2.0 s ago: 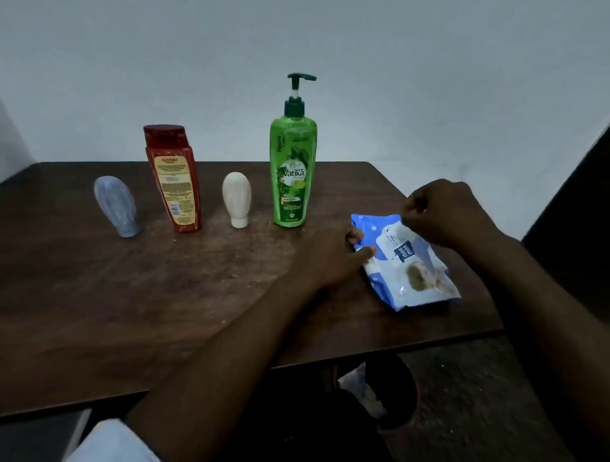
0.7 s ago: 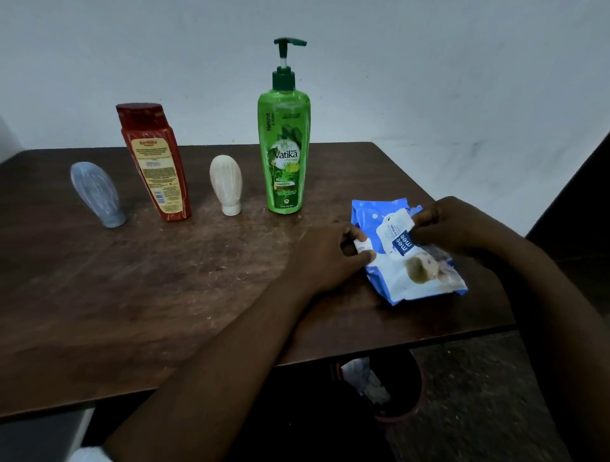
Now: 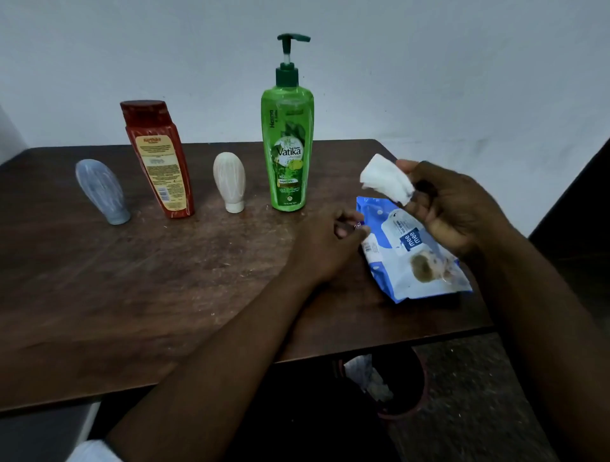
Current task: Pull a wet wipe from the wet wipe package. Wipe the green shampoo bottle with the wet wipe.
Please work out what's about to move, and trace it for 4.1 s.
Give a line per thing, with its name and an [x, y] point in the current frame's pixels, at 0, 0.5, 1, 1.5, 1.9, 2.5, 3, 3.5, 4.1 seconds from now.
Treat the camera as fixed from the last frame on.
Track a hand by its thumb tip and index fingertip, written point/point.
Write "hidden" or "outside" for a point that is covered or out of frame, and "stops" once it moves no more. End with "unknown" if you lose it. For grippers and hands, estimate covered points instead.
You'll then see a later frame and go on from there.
green shampoo pump bottle: [288, 146] [288, 146] [288, 146] [289, 145] [269, 170] [246, 200] [248, 203] stops
white wet wipe: [386, 178] [336, 206] [300, 210] [298, 209] [298, 184] [253, 129] [238, 129] [263, 226] [279, 271]
left hand: [365, 228]/[361, 218] [321, 198]/[322, 192] [272, 94]/[263, 78] [295, 76]/[298, 77] [266, 79]/[270, 85] [230, 101]/[242, 116] [229, 101]/[253, 113] [219, 109]/[237, 117] [218, 112]/[240, 125]
right hand: [404, 173]/[396, 167] [346, 198]/[341, 192] [301, 207]/[305, 197] [298, 204]/[297, 191] [300, 181]/[306, 168] [278, 126]/[267, 111] [254, 135]/[248, 120] [277, 238]/[268, 221] [290, 281]/[280, 269]

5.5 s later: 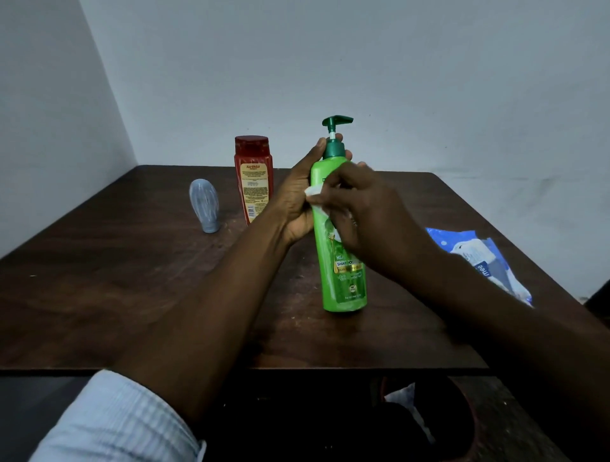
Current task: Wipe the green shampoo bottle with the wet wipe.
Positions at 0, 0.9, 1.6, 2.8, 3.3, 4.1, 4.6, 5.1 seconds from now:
green shampoo pump bottle: [338, 229] [343, 225] [350, 236] [346, 232] [337, 231] [336, 232] [343, 232] [343, 231]
white wet wipe: [314, 193] [328, 294] [329, 168] [370, 178] [367, 242] [367, 277] [325, 174] [335, 283]
left hand: [326, 147]/[347, 151] [330, 146]/[351, 147] [336, 152]/[360, 152] [332, 145]/[351, 138] [319, 153]/[335, 144] [322, 152]/[338, 145] [325, 154]/[347, 150] [327, 155]/[346, 150]
right hand: [328, 203]/[311, 196] [343, 307]/[327, 302] [340, 169]/[328, 158] [376, 162]/[367, 155] [370, 247]/[366, 230] [370, 282]/[363, 266] [334, 183]/[325, 173] [348, 297]/[335, 289]

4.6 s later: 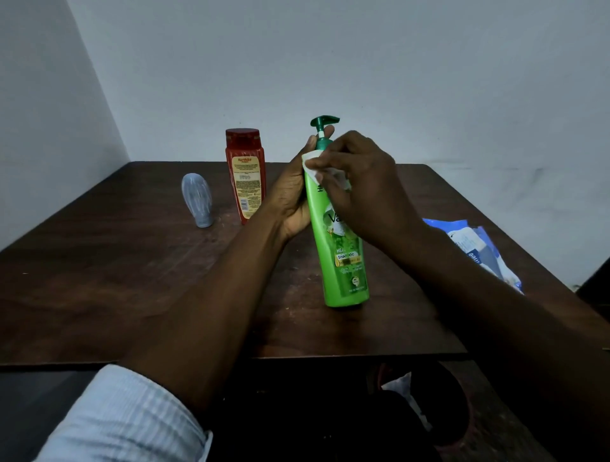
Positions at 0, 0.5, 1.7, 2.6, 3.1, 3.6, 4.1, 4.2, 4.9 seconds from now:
green shampoo pump bottle: [335, 223] [335, 222] [337, 223] [347, 215] [337, 212] [337, 212] [350, 213] stops
white wet wipe: [315, 165] [327, 273] [346, 283] [348, 148] [354, 255] [363, 281] [359, 177] [357, 163] [326, 153]
left hand: [316, 145]/[337, 141] [318, 147]/[337, 141] [333, 137]/[342, 135] [338, 124]/[349, 118] [323, 127]/[331, 121] [323, 129]/[327, 127] [341, 122]/[351, 121] [340, 123]/[351, 119] [351, 123]/[351, 126]
right hand: [325, 174]/[316, 164] [340, 286]/[328, 279] [353, 289]/[344, 274] [351, 152]/[347, 140] [362, 266]/[355, 251] [371, 289]/[363, 277] [365, 182]/[359, 170] [366, 162]/[359, 151] [338, 168]/[327, 155]

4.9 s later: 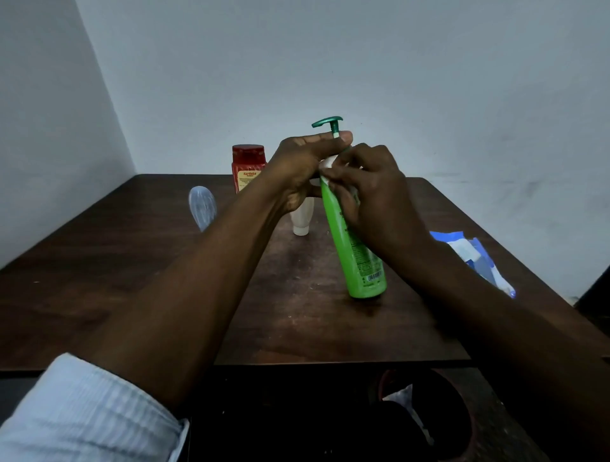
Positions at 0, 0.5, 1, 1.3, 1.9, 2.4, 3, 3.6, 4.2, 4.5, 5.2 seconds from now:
green shampoo pump bottle: [351, 224] [357, 225] [351, 234] [346, 233] [341, 231] [329, 235] [330, 237] [341, 238] [343, 238] [338, 238] [346, 244]
white wet wipe: [327, 169] [333, 177] [329, 211] [340, 280] [351, 301] [375, 299] [337, 303] [340, 263] [343, 187] [358, 258] [349, 234]
left hand: [350, 141]/[350, 144] [357, 139]/[360, 150] [359, 152]/[352, 162] [353, 153]/[348, 162] [344, 156]/[340, 165] [315, 155]/[318, 160] [326, 161]/[327, 167] [336, 153]/[341, 154] [339, 152]/[343, 155] [330, 158]/[331, 163] [310, 144]/[347, 154]
right hand: [338, 182]/[328, 171] [340, 179]/[337, 171] [339, 222]/[334, 215] [352, 293]/[343, 285] [364, 315]/[349, 305] [378, 294]/[377, 286] [341, 323]/[331, 313] [352, 276]/[344, 261] [346, 191]/[339, 181] [363, 267]/[359, 255] [356, 243]/[352, 228]

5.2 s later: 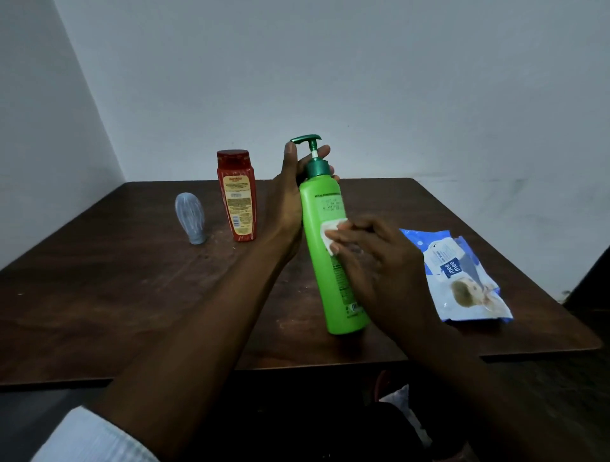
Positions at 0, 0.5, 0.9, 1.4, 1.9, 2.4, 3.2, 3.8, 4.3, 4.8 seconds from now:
green shampoo pump bottle: [332, 246] [335, 227] [337, 228] [343, 232] [336, 230] [333, 229] [325, 234] [325, 235] [325, 236] [318, 236]
white wet wipe: [333, 235] [338, 151] [343, 174] [340, 185] [366, 187] [356, 174] [341, 153] [320, 162] [337, 170] [339, 166]
left hand: [292, 148]/[330, 157] [304, 136]/[331, 143] [353, 221]/[348, 192] [354, 224]/[349, 188] [347, 234]/[346, 202] [357, 232]/[316, 190] [345, 235]/[342, 210] [350, 225]/[342, 182] [338, 236]/[330, 204] [317, 247]/[322, 218]
right hand: [340, 244]/[335, 229] [339, 157]/[338, 143] [349, 174]/[346, 161] [341, 176]/[337, 166] [374, 179]/[360, 172] [362, 169]/[354, 166] [346, 145]/[339, 134] [318, 179]/[317, 170] [347, 178]/[341, 163] [344, 155]/[334, 147]

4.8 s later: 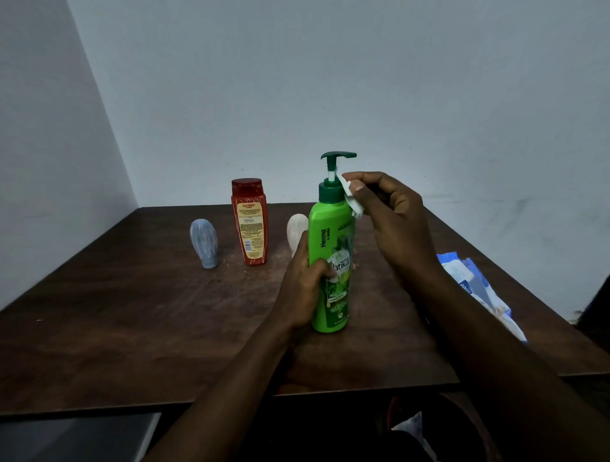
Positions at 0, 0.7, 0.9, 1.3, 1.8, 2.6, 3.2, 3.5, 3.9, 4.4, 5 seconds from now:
green shampoo pump bottle: [331, 260] [340, 262] [347, 262] [351, 262] [354, 262] [369, 262] [377, 261] [375, 262] [373, 263] [373, 264] [357, 264]
white wet wipe: [351, 194] [348, 190] [357, 193] [360, 195] [362, 199] [377, 200] [362, 242] [411, 202] [379, 203] [446, 208] [381, 169]
left hand: [330, 271]/[333, 242] [361, 273]/[334, 218] [364, 274]/[333, 222] [381, 277]/[340, 239] [377, 285]/[341, 242] [382, 278]/[362, 231] [388, 264]/[364, 240] [413, 272]/[364, 241] [408, 273]/[363, 238] [411, 276]/[359, 248] [391, 273]/[343, 245]
right hand: [355, 184]/[346, 177] [351, 196]/[355, 182] [359, 200]/[363, 186] [362, 205]/[365, 192] [356, 204]/[356, 192] [376, 202]/[374, 191] [363, 252]/[368, 234] [416, 209]/[428, 185] [384, 213]/[380, 196] [453, 206]/[454, 181] [394, 178]/[377, 155]

